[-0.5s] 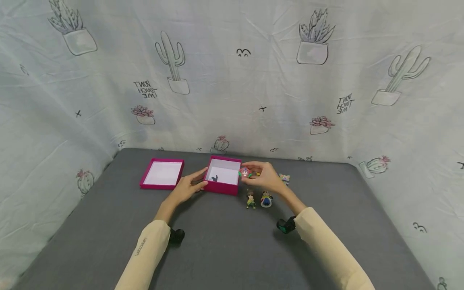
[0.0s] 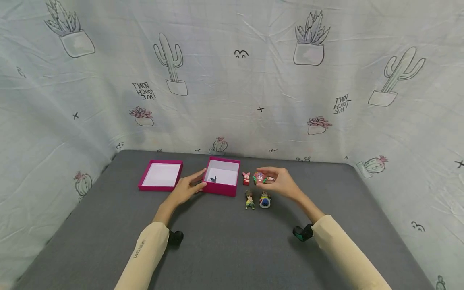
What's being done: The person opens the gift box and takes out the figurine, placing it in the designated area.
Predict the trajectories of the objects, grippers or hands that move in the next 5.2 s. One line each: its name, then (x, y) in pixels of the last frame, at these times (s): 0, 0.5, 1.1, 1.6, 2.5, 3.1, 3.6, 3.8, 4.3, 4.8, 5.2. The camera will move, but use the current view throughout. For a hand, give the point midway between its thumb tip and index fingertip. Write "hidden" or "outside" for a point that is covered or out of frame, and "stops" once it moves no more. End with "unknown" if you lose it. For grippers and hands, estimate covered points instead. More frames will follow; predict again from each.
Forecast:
pink and green figurine keychain: (259, 178) (274, 187) (283, 194) (283, 200) (279, 200) stops
right hand: (256, 179) (271, 187) (280, 196) (280, 201) (275, 202) (276, 201) (277, 200) (281, 196) (286, 174) (267, 166) (255, 162)

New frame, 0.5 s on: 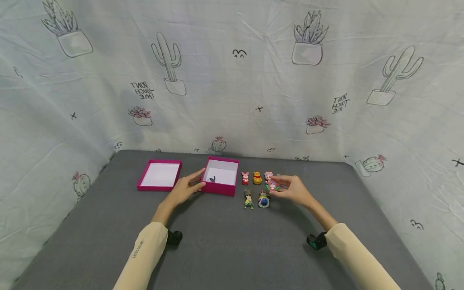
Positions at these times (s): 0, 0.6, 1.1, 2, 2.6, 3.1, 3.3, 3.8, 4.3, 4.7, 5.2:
pink and green figurine keychain: (273, 186) (282, 194) (282, 199) (278, 200) stops
right hand: (269, 186) (279, 195) (278, 201) (274, 202) (274, 201) (276, 200) (280, 195) (285, 173) (266, 166) (253, 162) (228, 163)

